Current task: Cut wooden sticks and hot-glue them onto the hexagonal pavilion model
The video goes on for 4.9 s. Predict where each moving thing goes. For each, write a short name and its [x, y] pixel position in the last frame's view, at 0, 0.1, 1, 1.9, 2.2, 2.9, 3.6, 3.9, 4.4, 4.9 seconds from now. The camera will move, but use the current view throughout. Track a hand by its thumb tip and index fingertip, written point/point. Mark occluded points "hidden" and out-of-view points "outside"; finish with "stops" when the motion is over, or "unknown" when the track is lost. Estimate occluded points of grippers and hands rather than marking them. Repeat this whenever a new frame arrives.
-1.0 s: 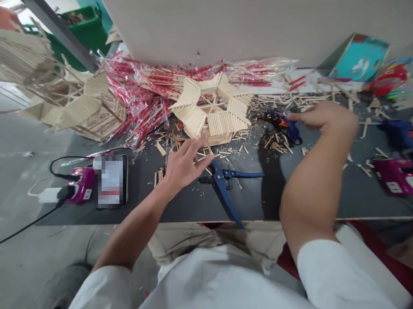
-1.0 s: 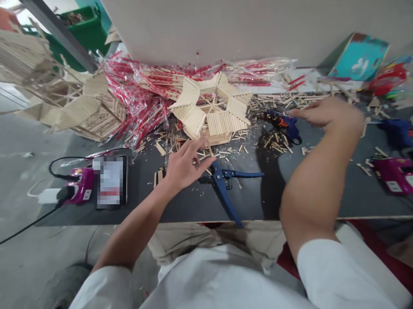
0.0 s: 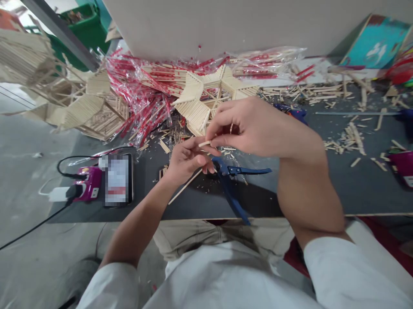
short wooden stick: [205, 143] [207, 140] [207, 135] [203, 133] [204, 133] [205, 124] [206, 123] stops
left hand: [205, 155]/[214, 142] [199, 147]/[212, 143] [213, 144]/[211, 150] [207, 137]/[206, 151] [206, 137]/[206, 150] [204, 133]/[207, 147] [208, 137]/[211, 150] [210, 143]/[211, 150] [210, 143]/[210, 135] [213, 140]/[213, 127]
right hand: [214, 140]/[211, 147] [213, 140]/[213, 145] [216, 145]/[207, 132] [208, 145]/[199, 135] [208, 143]/[199, 134] [215, 131]/[211, 124] [219, 131]/[210, 120] [218, 131]/[210, 121] [217, 120]/[216, 118] [211, 109]/[213, 110]

